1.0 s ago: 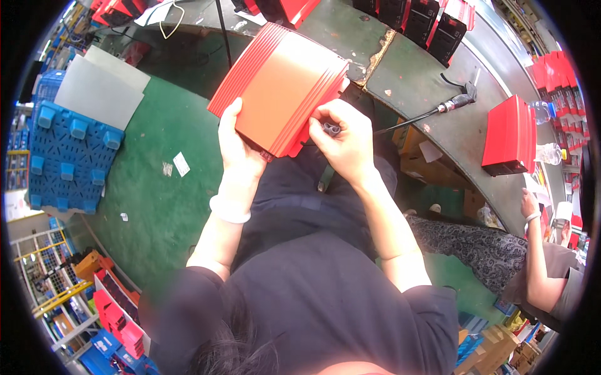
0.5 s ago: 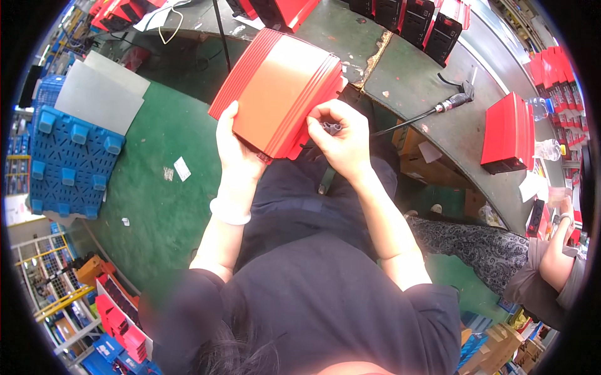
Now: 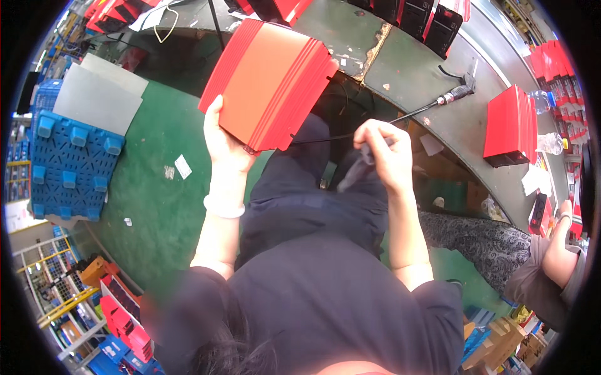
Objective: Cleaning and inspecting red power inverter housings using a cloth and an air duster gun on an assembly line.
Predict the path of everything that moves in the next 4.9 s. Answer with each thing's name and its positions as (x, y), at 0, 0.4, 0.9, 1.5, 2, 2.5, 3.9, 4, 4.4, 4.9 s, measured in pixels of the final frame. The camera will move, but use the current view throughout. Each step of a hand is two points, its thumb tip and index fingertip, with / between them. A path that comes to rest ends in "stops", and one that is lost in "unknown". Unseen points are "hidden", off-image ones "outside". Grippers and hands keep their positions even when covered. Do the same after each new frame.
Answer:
red power inverter: (269, 85) (238, 73) (195, 82) (227, 125) (237, 134) (256, 135) (336, 146) (342, 146) (362, 149) (409, 133)
air duster gun with hose: (459, 91) (459, 91) (460, 84) (472, 95) (459, 93) stops
dark grey cloth: (360, 166) (389, 152) (416, 139) (439, 128) (405, 126) (337, 127) (359, 200) (361, 202) (370, 206) (397, 202)
left hand: (218, 100)/(241, 90) (208, 112)/(198, 88) (150, 121)/(172, 90) (172, 151)/(194, 112) (178, 154)/(202, 118) (196, 146)/(219, 113) (242, 95)/(317, 116) (250, 92)/(325, 117) (285, 92)/(348, 120) (362, 134)/(367, 97)
right hand: (363, 126)/(358, 136) (459, 89)/(476, 101) (452, 84)/(471, 92) (471, 92)/(461, 69) (455, 85)/(465, 99) (338, 72)/(311, 85) (393, 150)/(374, 129) (396, 149)/(377, 130) (410, 155)/(391, 132) (433, 182)/(445, 149)

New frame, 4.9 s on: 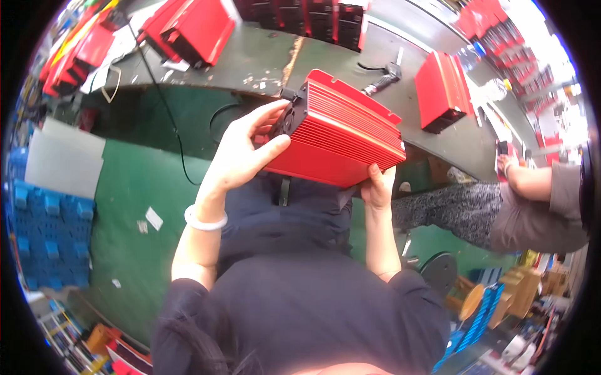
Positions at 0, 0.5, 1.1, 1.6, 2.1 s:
red power inverter: (336, 129) (399, 129) (424, 109) (423, 80) (435, 86)
air duster gun with hose: (386, 79) (386, 79) (363, 83) (372, 72) (379, 75)
dark grey cloth: (347, 195) (401, 196) hidden hidden hidden
left hand: (289, 143)/(289, 109) (320, 117)/(318, 98) (333, 104)/(330, 95) (341, 98)/(334, 81) (204, 63)/(187, 56)
right hand: (374, 166)/(382, 134) (401, 164)/(433, 155) (414, 133)/(446, 142) (410, 95)/(437, 111) (426, 93)/(450, 112)

